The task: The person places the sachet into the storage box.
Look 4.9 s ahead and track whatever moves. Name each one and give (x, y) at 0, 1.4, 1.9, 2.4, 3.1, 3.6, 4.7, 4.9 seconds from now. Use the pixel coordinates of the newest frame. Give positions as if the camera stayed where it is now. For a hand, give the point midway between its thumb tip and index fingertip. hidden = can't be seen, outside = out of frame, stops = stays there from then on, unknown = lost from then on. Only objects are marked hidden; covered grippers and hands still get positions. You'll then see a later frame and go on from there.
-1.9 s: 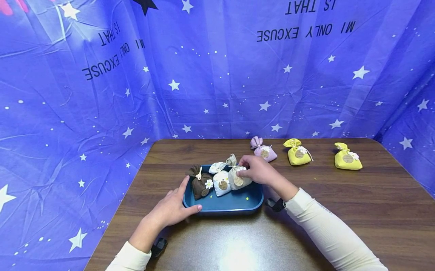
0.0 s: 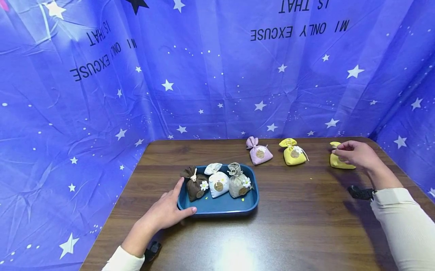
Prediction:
yellow sachet: (341, 158) hidden (341, 159) (340, 158) (326, 156) (312, 155) (279, 157) (272, 158)

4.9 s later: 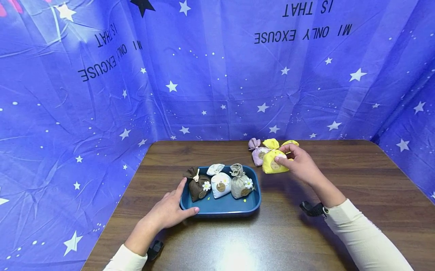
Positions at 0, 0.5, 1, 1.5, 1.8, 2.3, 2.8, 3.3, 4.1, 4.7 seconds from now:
yellow sachet: (275, 160) (259, 162) (243, 170) (229, 177) (219, 181) (209, 187) (203, 193) (198, 196) (199, 198) (201, 199)
right hand: (278, 156) (262, 159) (245, 166) (231, 173) (221, 177) (211, 183) (204, 190) (200, 195) (205, 193) (230, 172)

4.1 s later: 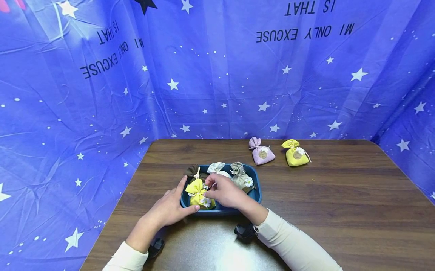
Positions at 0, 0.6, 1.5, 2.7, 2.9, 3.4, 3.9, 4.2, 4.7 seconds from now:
right hand: (205, 191) (231, 170) (284, 155) (302, 149) stops

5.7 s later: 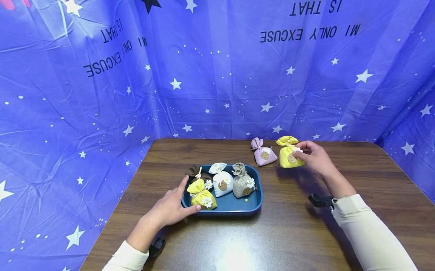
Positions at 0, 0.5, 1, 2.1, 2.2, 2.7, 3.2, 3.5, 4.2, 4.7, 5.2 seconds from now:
yellow sachet: (290, 155) (282, 158) (272, 161) (243, 176) (241, 178) (231, 187) (225, 193) (222, 195) stops
right hand: (295, 151) (286, 154) (276, 157) (246, 172) (244, 175) (234, 184) (227, 190) (223, 193) (224, 194) (235, 183) (253, 166)

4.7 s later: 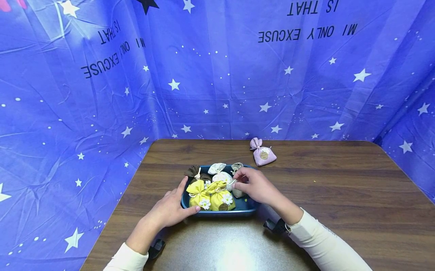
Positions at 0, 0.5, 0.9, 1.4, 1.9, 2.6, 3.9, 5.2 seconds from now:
right hand: (234, 183) (252, 166) (262, 156) (267, 149) (266, 149) (265, 151) (268, 153) (273, 156)

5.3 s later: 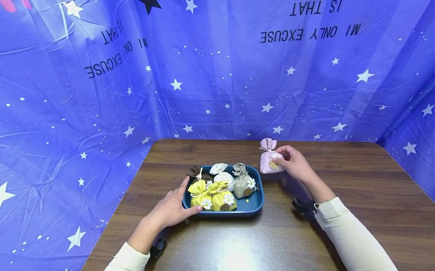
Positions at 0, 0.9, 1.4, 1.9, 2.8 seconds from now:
pink sachet: (271, 160) (265, 168) (254, 178) (247, 184) (238, 191)
right hand: (275, 157) (269, 166) (258, 174) (251, 181) (241, 189)

